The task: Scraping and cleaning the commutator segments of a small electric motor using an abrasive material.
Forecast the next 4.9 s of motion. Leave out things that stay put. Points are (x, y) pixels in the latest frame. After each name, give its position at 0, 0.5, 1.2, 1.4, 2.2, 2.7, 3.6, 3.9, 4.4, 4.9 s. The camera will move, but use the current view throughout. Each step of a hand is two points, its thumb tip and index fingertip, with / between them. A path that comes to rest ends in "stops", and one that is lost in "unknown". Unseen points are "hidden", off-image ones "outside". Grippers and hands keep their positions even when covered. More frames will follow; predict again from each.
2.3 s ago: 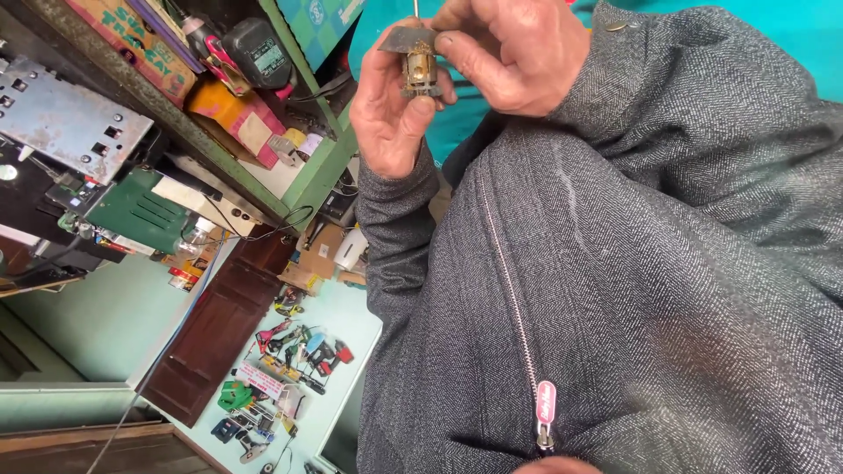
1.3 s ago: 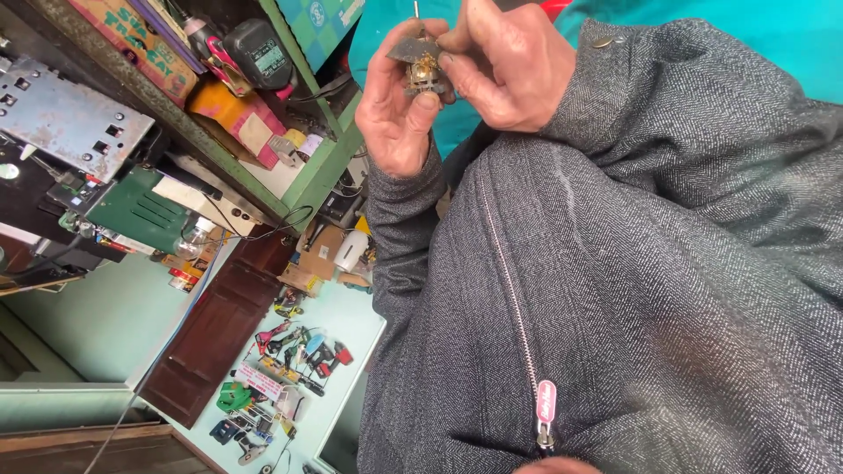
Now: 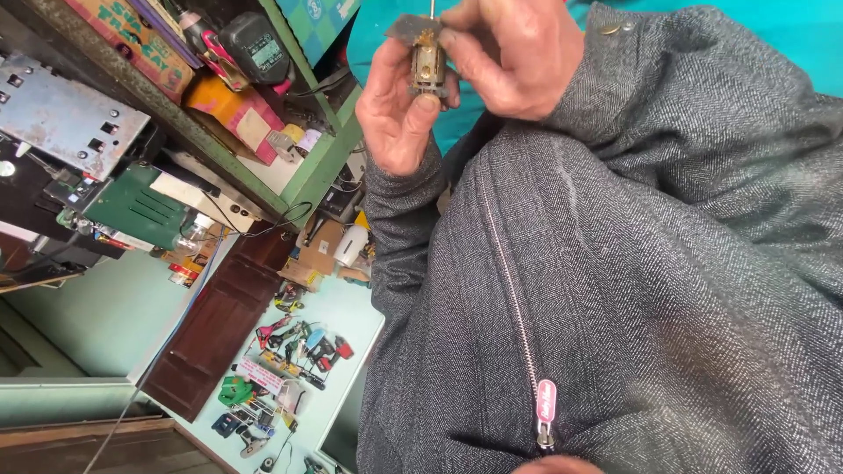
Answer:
small flat gray scraper blade: (415, 30) (415, 40) (418, 45) (418, 43) (420, 40) (414, 56) (418, 46) (421, 55) (420, 62) (432, 50)
left hand: (430, 96)/(413, 26) (442, 100)/(416, 37) (449, 104)/(415, 36) (447, 94)/(419, 29) (451, 101)/(419, 31) (450, 98)/(422, 30) (444, 99)/(422, 27) (444, 100)/(424, 25) (444, 99)/(421, 32) (425, 100)/(400, 28)
right hand: (446, 33)/(451, 47) (451, 38)/(460, 48) (453, 43)/(466, 48) (453, 43)/(464, 43) (457, 42)/(462, 41) (446, 53)/(467, 53) (455, 47)/(465, 43) (454, 59)/(474, 57) (454, 66)/(470, 62) (464, 50)/(446, 33)

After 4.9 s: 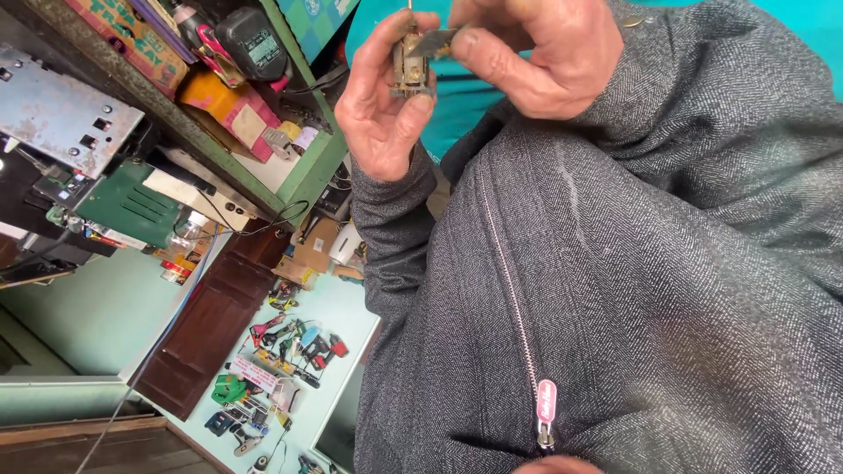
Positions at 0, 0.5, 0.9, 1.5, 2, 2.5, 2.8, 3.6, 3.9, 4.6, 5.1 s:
left hand: (425, 95)/(400, 19) (421, 95)/(385, 21) (421, 100)/(384, 21) (424, 102)/(385, 23) (424, 105)/(387, 25) (426, 102)/(388, 21) (426, 103)/(389, 26) (428, 103)/(392, 27) (426, 106)/(389, 28) stops
right hand: (466, 43)/(447, 26) (431, 45)/(419, 38) (431, 48)/(440, 49) (431, 55)/(436, 55) (431, 57)/(437, 61) (429, 51)/(443, 59) (431, 56)/(440, 59) (435, 53)/(444, 61) (436, 60)/(439, 62) (436, 59)/(443, 64) (432, 67)/(444, 76)

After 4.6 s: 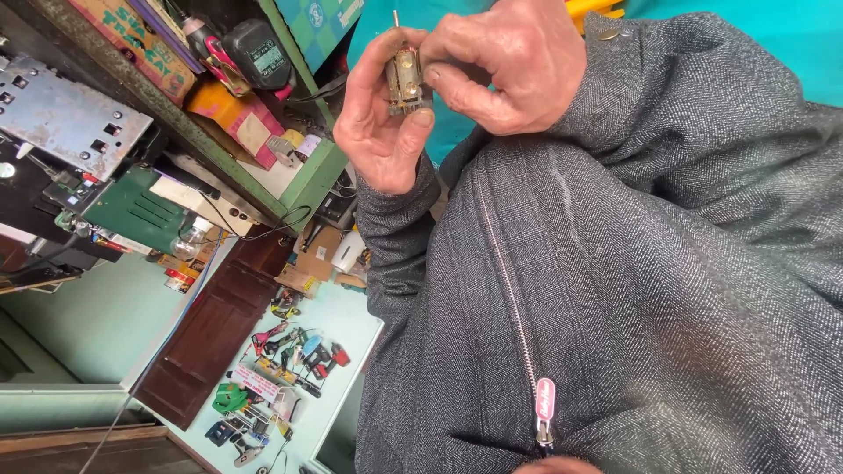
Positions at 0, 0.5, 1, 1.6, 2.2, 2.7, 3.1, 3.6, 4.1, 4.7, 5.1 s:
left hand: (423, 112)/(390, 37) (423, 109)/(386, 39) (427, 111)/(393, 42) (430, 111)/(423, 68) (431, 111)/(389, 40) (435, 105)/(402, 43) (440, 101)/(416, 46) (436, 102)/(407, 43) (410, 113)/(381, 53) (425, 98)/(381, 45) (420, 92)/(381, 43)
right hand: (434, 66)/(442, 71) (430, 74)/(442, 82) (429, 69)/(435, 71) (431, 73)/(442, 75) (427, 72)/(440, 74) (434, 60)/(450, 69) (440, 52)/(444, 62) (438, 54)/(455, 65) (438, 96)/(432, 75) (438, 88)/(434, 76) (439, 84)/(432, 72)

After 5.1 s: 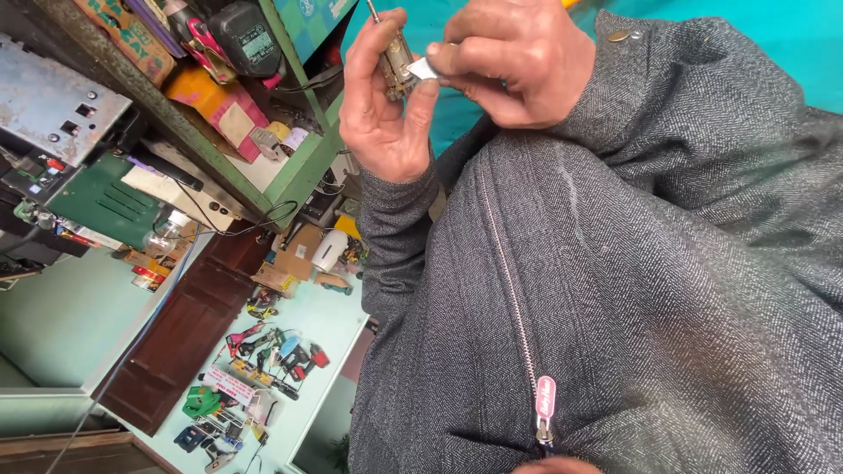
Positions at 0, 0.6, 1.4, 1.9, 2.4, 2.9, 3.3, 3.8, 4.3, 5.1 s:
small electric motor rotor: (396, 63) (397, 63) (397, 65) (398, 67) (401, 67) (401, 65) (406, 69) (408, 71) (409, 66) (417, 89)
left hand: (425, 82)/(387, 29) (432, 88)/(381, 27) (429, 84)/(389, 31) (427, 88)/(386, 31) (429, 87)/(391, 25) (430, 86)/(389, 25) (435, 93)/(395, 26) (437, 93)/(397, 30) (438, 97)/(402, 28) (448, 110)/(421, 58)
right hand: (445, 75)/(438, 62) (447, 84)/(443, 70) (445, 79)/(444, 69) (445, 83)/(441, 72) (446, 83)/(442, 72) (443, 81)/(443, 72) (447, 81)/(441, 74) (449, 83)/(446, 77) (452, 84)/(440, 67) (448, 87)/(439, 70)

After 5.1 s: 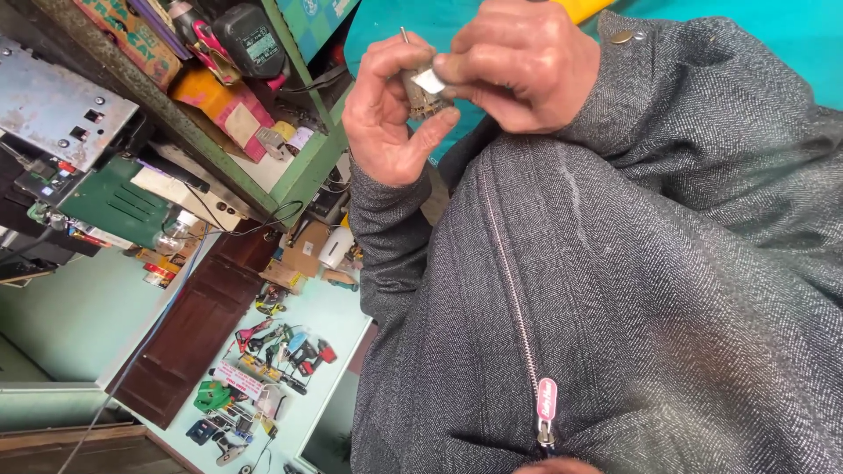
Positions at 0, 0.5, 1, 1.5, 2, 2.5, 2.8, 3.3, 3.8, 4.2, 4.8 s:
left hand: (452, 110)/(426, 59) (453, 110)/(424, 52) (452, 113)/(423, 56) (454, 111)/(425, 59) (437, 121)/(417, 51) (441, 118)/(419, 60) (445, 116)/(416, 49) stops
right hand: (453, 87)/(444, 70) (452, 89)/(444, 69) (449, 93)/(444, 74) (449, 84)/(447, 70) (451, 89)/(445, 76) (449, 84)/(443, 67) (454, 49)/(462, 48) (446, 46)/(454, 50) (448, 45)/(458, 51) stops

